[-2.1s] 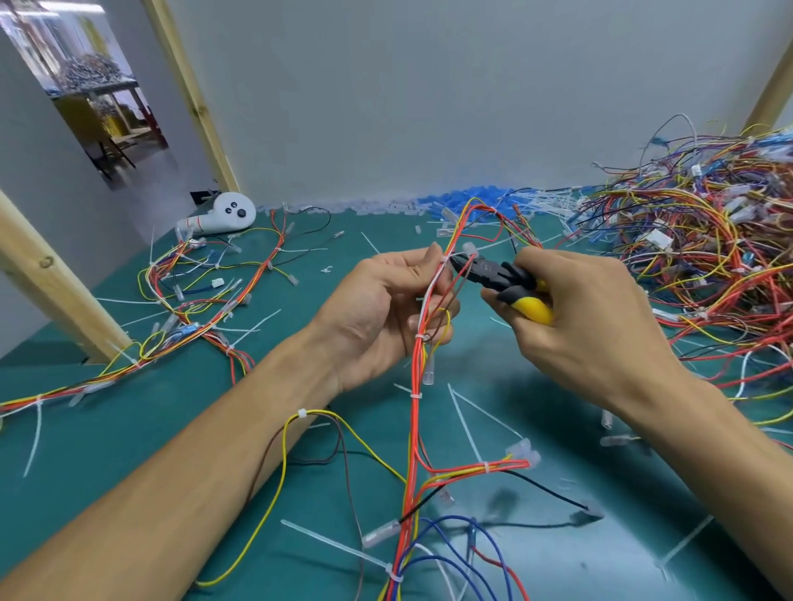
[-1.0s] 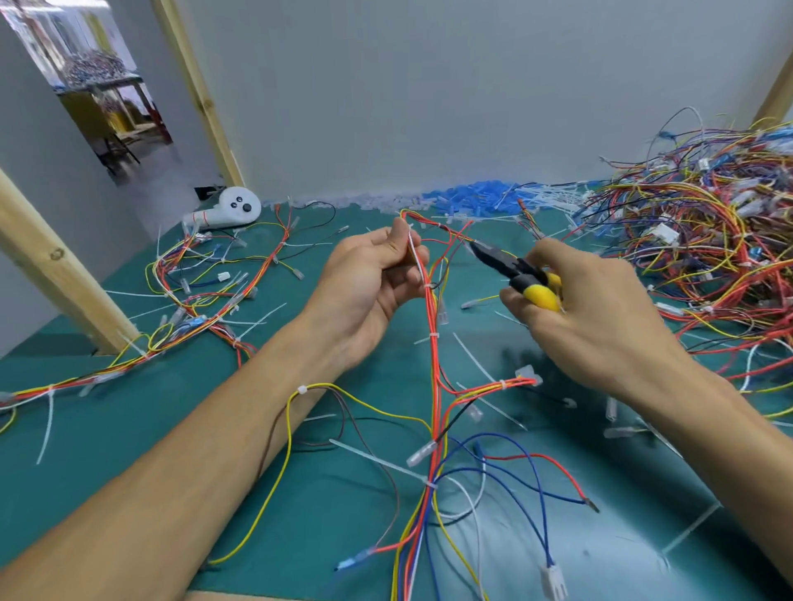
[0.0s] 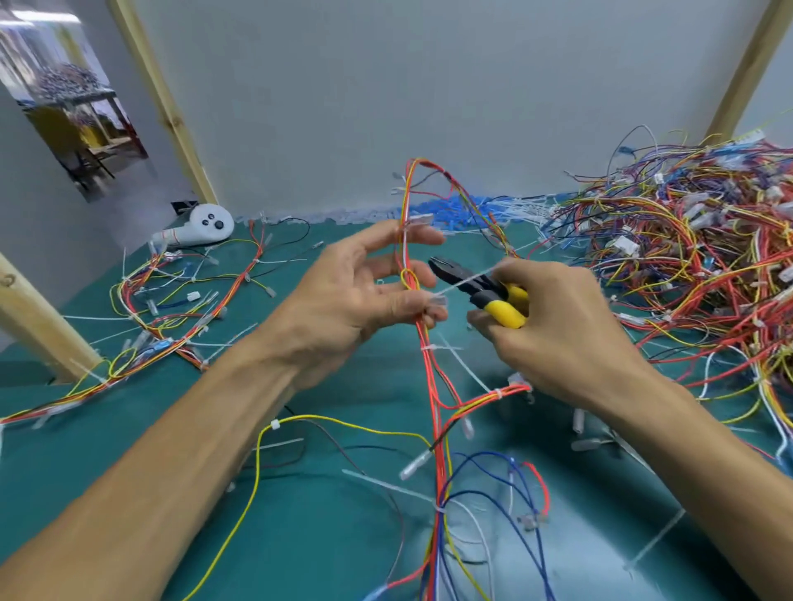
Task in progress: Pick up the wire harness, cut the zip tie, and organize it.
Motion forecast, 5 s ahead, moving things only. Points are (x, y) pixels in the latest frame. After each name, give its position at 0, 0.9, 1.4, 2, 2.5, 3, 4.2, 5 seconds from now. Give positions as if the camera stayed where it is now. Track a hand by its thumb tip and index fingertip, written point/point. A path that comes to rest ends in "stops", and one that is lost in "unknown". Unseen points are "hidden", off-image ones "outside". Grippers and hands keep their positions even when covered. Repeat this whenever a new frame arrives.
yellow and black wire cutters: (488, 297) (483, 305) (475, 314) (473, 313) (478, 312) (486, 310) (477, 312) (479, 313)
multicolored wire harness: (426, 347) (415, 316) (427, 315) (433, 314) (444, 327) (450, 311) (414, 277) (427, 285)
left hand: (431, 306)/(435, 242) (411, 262)/(395, 180) (416, 268)/(392, 184) (419, 260)/(403, 200) (424, 285)/(413, 220) (448, 295)/(431, 286) (419, 271)/(410, 284) (429, 281)/(419, 302)
right hand: (476, 310)/(493, 308) (461, 320)/(489, 320) (439, 335)/(465, 337) (443, 345)/(454, 351) (452, 334)/(481, 344) (455, 336)/(485, 356) (440, 325)/(460, 329) (446, 335)/(486, 353)

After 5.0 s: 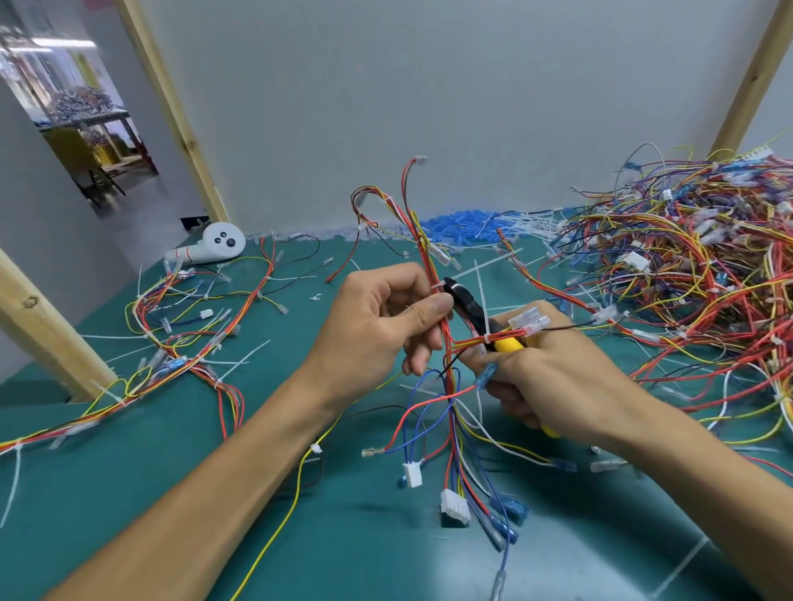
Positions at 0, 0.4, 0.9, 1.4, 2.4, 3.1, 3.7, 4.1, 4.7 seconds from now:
yellow and black wire cutters: (493, 332) (493, 334) (506, 319) (508, 335) (524, 305) (527, 294) (518, 299) (517, 305) (517, 316)
multicolored wire harness: (441, 304) (435, 305) (398, 283) (394, 274) (399, 281) (360, 281) (374, 268) (419, 275) (382, 252)
left hand: (443, 299)/(433, 321) (440, 299)/(420, 323) (397, 256)/(398, 274) (432, 278)/(406, 251) (416, 296)/(420, 252) (371, 271)/(371, 259) (374, 286)/(368, 240) (411, 323)/(422, 246) (392, 255)/(362, 238)
right hand: (460, 353)/(502, 372) (458, 350)/(501, 369) (471, 336)/(492, 353) (465, 364)/(497, 378) (480, 317)/(510, 349) (500, 306)/(520, 323) (472, 302)/(481, 335) (472, 331)/(484, 344) (507, 338)/(527, 344)

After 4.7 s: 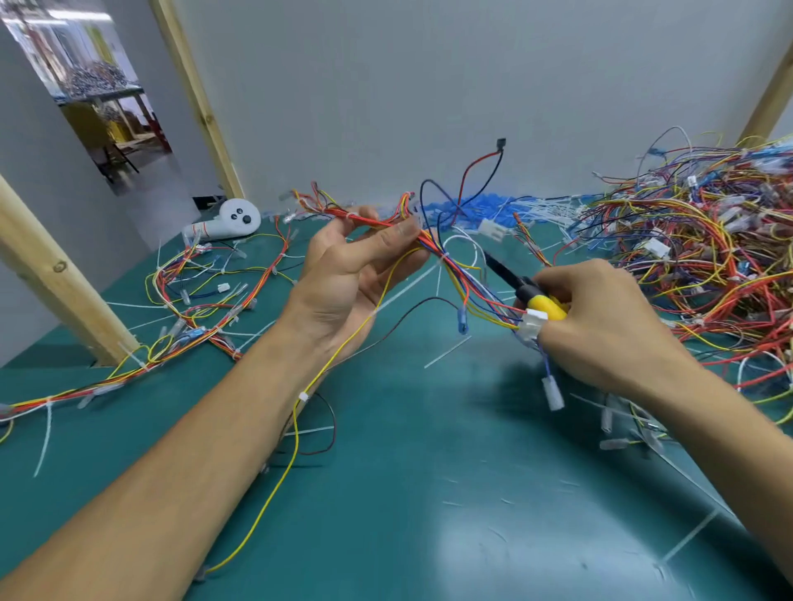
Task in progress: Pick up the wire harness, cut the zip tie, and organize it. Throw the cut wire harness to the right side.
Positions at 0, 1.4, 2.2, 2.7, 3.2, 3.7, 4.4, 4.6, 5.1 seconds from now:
yellow and black wire cutters: (533, 297) (509, 324) (513, 327) (484, 356) (489, 332) (508, 309) (510, 312) (516, 295) outside
multicolored wire harness: (403, 227) (404, 252) (401, 249) (378, 242) (389, 288) (453, 289) (436, 311) (460, 309) (649, 285)
left hand: (412, 230)/(382, 213) (446, 241)/(398, 239) (445, 246)/(399, 241) (412, 238)/(402, 233) (431, 365)/(394, 392) (435, 282)/(444, 294) (420, 312)/(422, 320) (461, 264)/(461, 288) (347, 190)/(368, 202)
right hand: (522, 319)/(541, 325) (474, 334)/(511, 362) (476, 343)/(514, 378) (453, 379)/(458, 375) (454, 344)/(480, 354) (466, 320)/(476, 322) (481, 313)/(514, 337) (480, 293)/(485, 329) (740, 74)/(749, 80)

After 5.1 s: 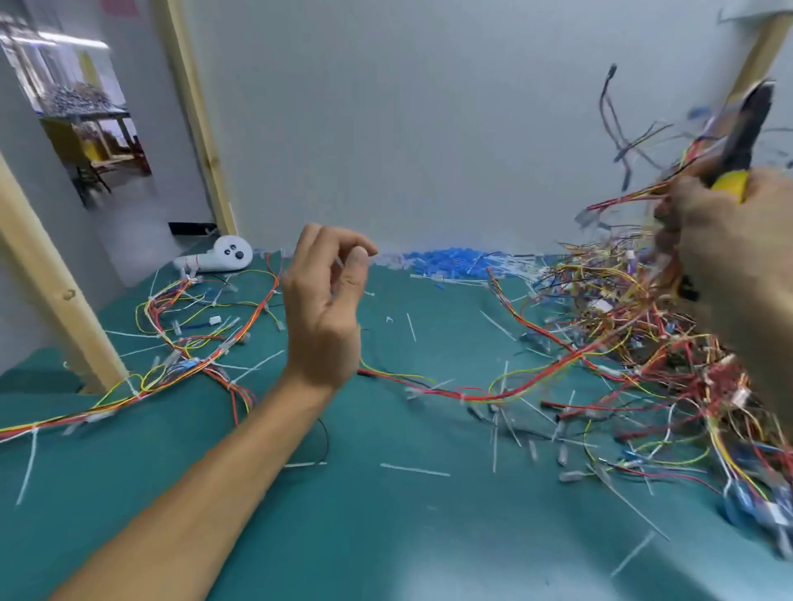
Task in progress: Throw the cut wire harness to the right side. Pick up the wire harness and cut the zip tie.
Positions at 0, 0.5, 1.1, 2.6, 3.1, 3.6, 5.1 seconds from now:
yellow and black wire cutters: (734, 174) (692, 175) (357, 436) (341, 352) (434, 331) (573, 300) (523, 330)
multicolored wire harness: (595, 341) (597, 395) (597, 395) (597, 395) (597, 395) hidden hidden
multicolored wire harness: (162, 337) (162, 337) (162, 337) (304, 354) (387, 345) (521, 330) (402, 362)
multicolored wire harness: (195, 368) (195, 368) (195, 368) (120, 250) (227, 352) (244, 371) (244, 371)
left hand: (357, 249)/(372, 258) (367, 274)/(371, 293) (291, 233)/(292, 235) (156, 197)/(170, 199) (270, 319)/(258, 293) (392, 326)/(385, 351) (394, 298)/(371, 313)
right hand: (652, 193)/(656, 201) (669, 188)/(664, 184) (297, 446)/(294, 461) (342, 359)/(352, 344) unknown

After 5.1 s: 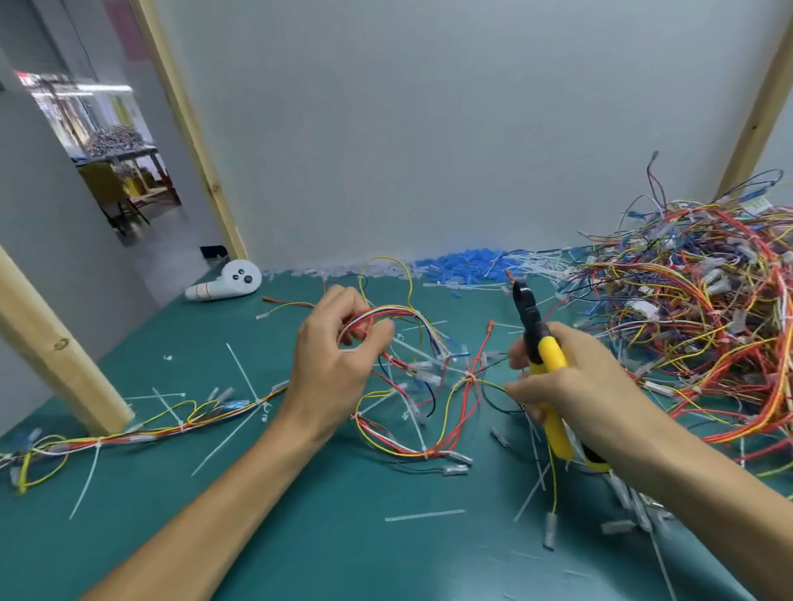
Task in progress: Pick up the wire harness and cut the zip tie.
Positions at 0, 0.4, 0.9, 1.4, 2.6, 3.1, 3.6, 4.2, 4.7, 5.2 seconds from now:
yellow and black wire cutters: (545, 347) (526, 362) (501, 346) (492, 357) (489, 365) (501, 347) (509, 336) (510, 336) (508, 336) (499, 356)
multicolored wire harness: (415, 384) (415, 385) (410, 384) (412, 392) (424, 409) (425, 411) (429, 406) (428, 408) stops
left hand: (393, 320)/(369, 339) (384, 325)/(371, 319) (367, 321)/(369, 320) (387, 321)/(403, 316) (425, 344)/(421, 342) (431, 348)/(424, 347) (428, 341)/(431, 334) (429, 342)/(433, 328) (423, 337)/(427, 344) (428, 345)/(419, 354)
right hand: (501, 387)/(509, 359) (494, 371)/(516, 390) (483, 362)/(490, 363) (483, 378)/(489, 355) (474, 390)/(493, 391) (483, 375)/(497, 366) (489, 364)/(509, 370) (487, 378)/(505, 363) (490, 368)/(511, 347) (486, 385)/(501, 355)

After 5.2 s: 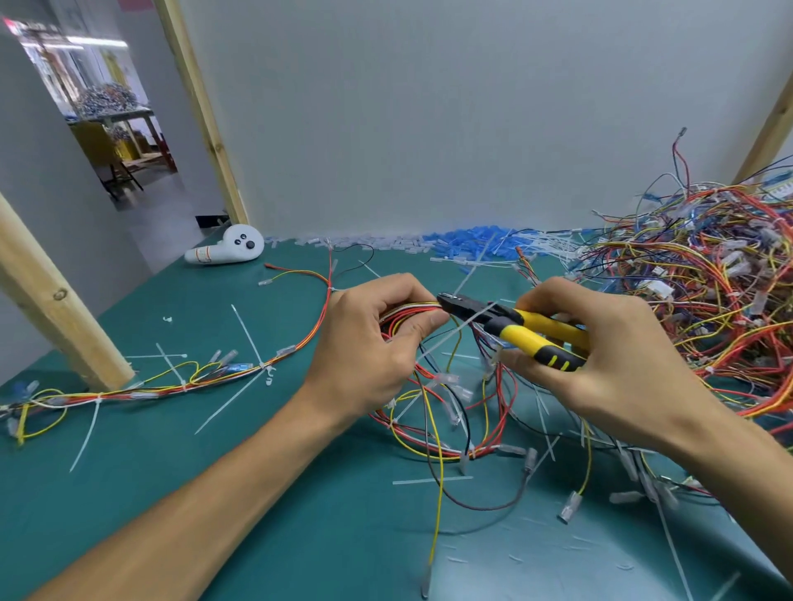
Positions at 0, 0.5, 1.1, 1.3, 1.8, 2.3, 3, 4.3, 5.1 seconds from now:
yellow and black wire cutters: (515, 326) (511, 334) (537, 303) (546, 292) (548, 296) (556, 295) (542, 304) (511, 313) (516, 331)
multicolored wire harness: (440, 380) (443, 384) (448, 338) (452, 324) (442, 320) (438, 316) (435, 323) (446, 363) (455, 373)
left hand: (443, 312)/(434, 320) (446, 320)/(432, 328) (437, 309)/(429, 277) (428, 300)/(428, 284) (396, 269)/(407, 261) (390, 258)/(411, 256) (378, 263)/(394, 278) (431, 303)/(441, 318) (442, 319)/(439, 336)
right hand: (501, 355)/(517, 325) (492, 367)/(507, 330) (511, 325)/(561, 345) (521, 309)/(565, 338) (521, 340)/(562, 338) (547, 350)/(547, 341) (561, 394)/(537, 346) (532, 358)/(523, 296) (543, 378)/(556, 356)

